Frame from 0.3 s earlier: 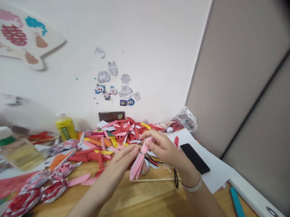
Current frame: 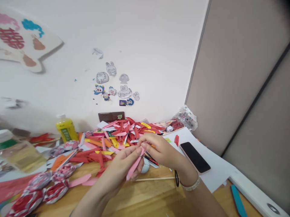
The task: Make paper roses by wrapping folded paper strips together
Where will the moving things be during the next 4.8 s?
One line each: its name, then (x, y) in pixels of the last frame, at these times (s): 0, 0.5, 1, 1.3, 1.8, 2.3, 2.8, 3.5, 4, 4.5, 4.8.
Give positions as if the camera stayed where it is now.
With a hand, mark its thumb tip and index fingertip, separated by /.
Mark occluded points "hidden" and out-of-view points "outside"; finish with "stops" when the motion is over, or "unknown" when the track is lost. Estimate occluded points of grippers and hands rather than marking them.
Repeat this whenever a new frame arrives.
tied bundle of folded pink paper strips: (140, 156) (142, 157) (142, 146) (138, 142) (134, 139) (136, 142) (140, 143) (138, 146) (137, 146) (141, 154) (139, 157)
left hand: (145, 146)/(142, 160) (147, 148)/(146, 161) (144, 147)/(145, 158) (142, 145)/(139, 142) (139, 142)/(135, 140) (141, 144)/(138, 143) (138, 149)/(140, 143) (132, 147)/(137, 142) (128, 150)/(136, 149) (136, 154)/(137, 159) (135, 157)/(136, 158)
right hand: (143, 143)/(139, 148) (145, 144)/(142, 148) (145, 138)/(141, 132) (145, 135)/(138, 126) (140, 139)/(137, 124) (132, 150)/(139, 137) (147, 147)/(143, 143) (142, 148)/(141, 146) (141, 147)/(139, 147) (139, 159)/(139, 154) (138, 159)/(140, 158)

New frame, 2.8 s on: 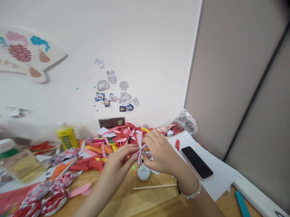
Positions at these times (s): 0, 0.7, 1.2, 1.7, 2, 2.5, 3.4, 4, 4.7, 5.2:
tied bundle of folded pink paper strips: (140, 149) (138, 153) (137, 152) (142, 161) (139, 163) (138, 161) (137, 161) (139, 159) (136, 151) (136, 152)
left hand: (138, 155)/(141, 149) (132, 154)/(137, 148) (128, 157)/(136, 156) (137, 160)/(138, 166) (135, 164)/(136, 165) (134, 162)/(133, 163) (133, 162)/(134, 171) (135, 162)/(136, 160) (138, 150)/(136, 154) (138, 151)/(134, 154)
right hand: (147, 153)/(143, 149) (143, 155)/(142, 152) (141, 153)/(139, 153) (140, 166)/(139, 161) (139, 166)/(141, 164) (139, 160)/(141, 160) (139, 162)/(140, 164) (138, 163)/(141, 165) (142, 148)/(139, 142) (140, 150)/(139, 152)

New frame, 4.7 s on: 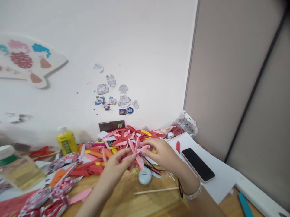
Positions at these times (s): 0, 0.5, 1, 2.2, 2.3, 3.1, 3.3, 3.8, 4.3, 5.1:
tied bundle of folded pink paper strips: (136, 154) (136, 155) (138, 159) (134, 152) (134, 152) (130, 147) (124, 146) (130, 144) (134, 154) (137, 160)
left hand: (138, 153)/(136, 158) (139, 154)/(135, 158) (143, 157)/(141, 159) (137, 152)/(130, 156) (137, 152)/(129, 157) (138, 150)/(137, 155) (133, 148)/(129, 158) (132, 148)/(133, 154) (137, 151)/(138, 150) (141, 156)/(139, 156)
right hand: (142, 151)/(139, 145) (141, 153)/(140, 155) (142, 154)/(141, 158) (142, 154)/(141, 155) (139, 160)/(140, 155) (136, 151)/(131, 144) (130, 162)/(122, 149) (146, 140)/(147, 127) (139, 154)/(135, 157) (143, 164)/(138, 150)

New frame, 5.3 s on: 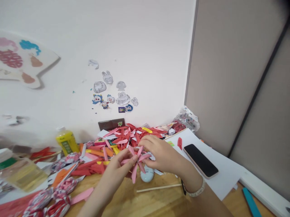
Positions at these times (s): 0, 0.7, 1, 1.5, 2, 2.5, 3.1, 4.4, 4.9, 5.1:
tied bundle of folded pink paper strips: (137, 159) (136, 154) (137, 155) (136, 152) (136, 154) (133, 146) (138, 150) (136, 161) (135, 157) (133, 156)
left hand: (141, 155)/(140, 156) (136, 160)/(136, 154) (131, 158)/(136, 156) (131, 156)/(135, 155) (131, 157)/(135, 158) (136, 154)/(137, 150) (134, 155)/(130, 142) (136, 156)/(137, 159) (131, 155)/(135, 157) (130, 156)/(132, 156)
right hand: (144, 160)/(138, 151) (140, 152)/(143, 155) (141, 150)/(143, 154) (139, 152)/(138, 151) (140, 151)/(138, 153) (142, 145)/(137, 144) (139, 152)/(138, 151) (138, 159)/(136, 158) (138, 151)/(135, 154) (134, 157)/(133, 155)

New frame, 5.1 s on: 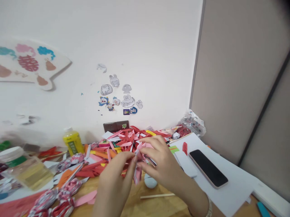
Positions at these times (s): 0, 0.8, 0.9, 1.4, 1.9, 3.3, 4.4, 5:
tied bundle of folded pink paper strips: (140, 159) (142, 166) (143, 167) (144, 165) (143, 165) (134, 157) (143, 161) (140, 158)
left hand: (136, 159)/(138, 159) (137, 162)/(140, 167) (139, 163)/(143, 169) (140, 165)/(145, 168) (140, 163)/(143, 164) (125, 158)/(127, 161) (140, 165)/(145, 161) (136, 160)/(139, 157)
right hand: (140, 160)/(139, 159) (141, 163)/(144, 166) (141, 167)/(147, 168) (145, 162)/(147, 168) (145, 161)/(145, 166) (141, 158)/(139, 139) (146, 160)/(140, 147) (144, 154)/(145, 158)

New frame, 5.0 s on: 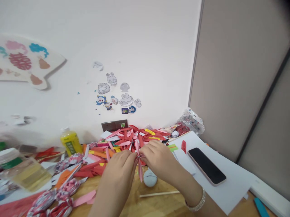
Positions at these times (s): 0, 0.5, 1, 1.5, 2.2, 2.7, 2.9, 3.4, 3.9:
tied bundle of folded pink paper strips: (139, 157) (141, 157) (142, 157) (144, 159) (142, 164) (144, 161) (144, 162) (146, 157) (143, 161)
left hand: (134, 160)/(138, 157) (133, 162)/(139, 158) (132, 161)/(130, 162) (131, 160)/(130, 170) (134, 164)/(137, 166) (134, 162)/(140, 164) (137, 163)/(138, 169) (139, 164)/(136, 165) (138, 159)/(142, 155)
right hand: (143, 153)/(143, 157) (144, 156)/(147, 161) (147, 158)/(150, 159) (148, 161)/(155, 161) (146, 163)/(154, 163) (149, 159)/(154, 160) (149, 160)/(154, 161) (151, 156)/(153, 155) (147, 161)/(140, 147)

